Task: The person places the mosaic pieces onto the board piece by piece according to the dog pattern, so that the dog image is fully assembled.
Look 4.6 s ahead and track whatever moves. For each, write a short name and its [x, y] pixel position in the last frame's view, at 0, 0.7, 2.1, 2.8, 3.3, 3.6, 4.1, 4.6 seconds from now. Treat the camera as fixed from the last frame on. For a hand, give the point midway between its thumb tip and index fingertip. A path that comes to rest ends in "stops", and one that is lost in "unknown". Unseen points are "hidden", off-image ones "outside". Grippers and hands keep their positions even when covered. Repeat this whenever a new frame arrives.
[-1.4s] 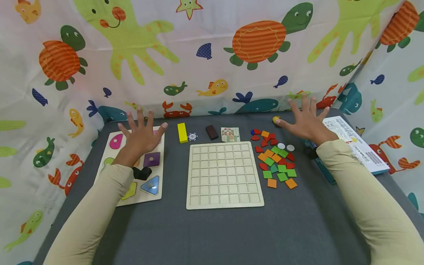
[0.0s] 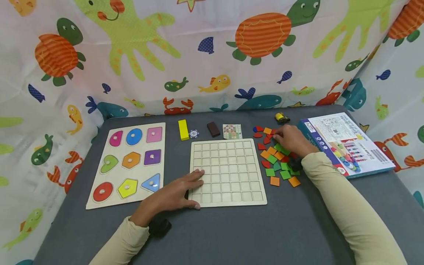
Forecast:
red quarter-circle mosaic tile: [274, 140] [256, 130] [207, 146] stops
right hand: [274, 136] [257, 129] [208, 142] [205, 147] [215, 140] [230, 137] [253, 130] [267, 128]

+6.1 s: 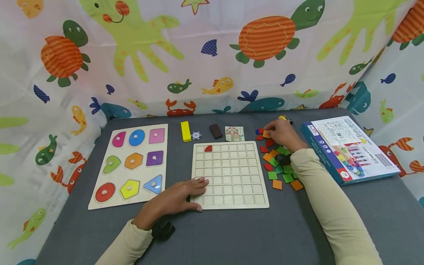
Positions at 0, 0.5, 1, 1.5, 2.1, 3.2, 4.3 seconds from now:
orange square mosaic tile: [266, 134] [251, 136] [238, 138] [223, 144] [217, 146] stops
right hand: [267, 131] [252, 132] [239, 135] [224, 139] [217, 143] [222, 142] [270, 133]

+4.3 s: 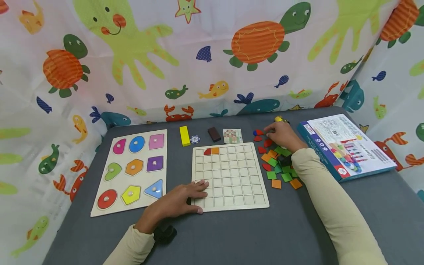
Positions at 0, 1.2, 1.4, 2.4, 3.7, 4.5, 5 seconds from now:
red quarter-circle mosaic tile: hidden [267, 134] [259, 135] [224, 147] [221, 150] stops
right hand: [267, 133] [267, 135] [259, 136] [225, 144] [223, 147] [249, 131] [260, 128]

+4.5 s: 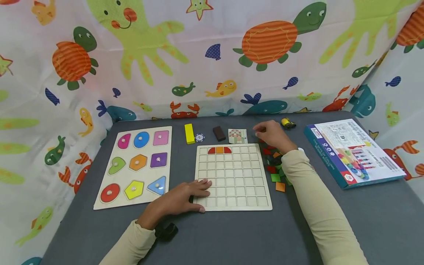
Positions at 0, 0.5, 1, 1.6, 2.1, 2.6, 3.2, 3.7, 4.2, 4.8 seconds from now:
red quarter-circle mosaic tile: [265, 134] [265, 134] [264, 134] [265, 133] [252, 131] [236, 137] [216, 147] [206, 154] [202, 157] [201, 158]
right hand: [255, 132] [266, 129] [266, 132] [266, 133] [253, 130] [237, 136] [217, 145] [207, 152] [203, 155] [203, 156]

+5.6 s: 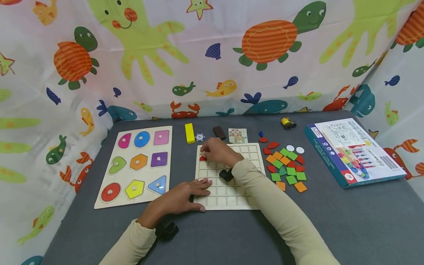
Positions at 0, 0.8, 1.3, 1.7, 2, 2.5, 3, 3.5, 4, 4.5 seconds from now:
green square mosaic tile: [284, 152] [284, 152] [284, 152] [284, 152] [284, 152] [284, 151] [283, 151] [270, 148] [249, 148] [233, 152]
right hand: [204, 153] [241, 144] [263, 143] [276, 144] [281, 148] [284, 150] [283, 149] [271, 146] [250, 145] [235, 149]

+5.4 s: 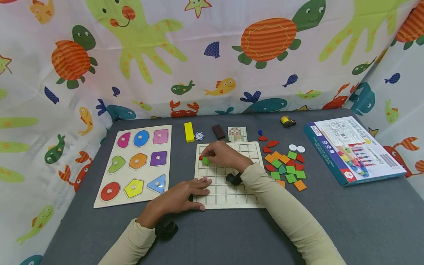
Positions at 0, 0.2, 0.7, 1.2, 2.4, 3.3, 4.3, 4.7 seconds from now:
right hand: [206, 157] [204, 159] [203, 159] [203, 162] [236, 148] [263, 148] stops

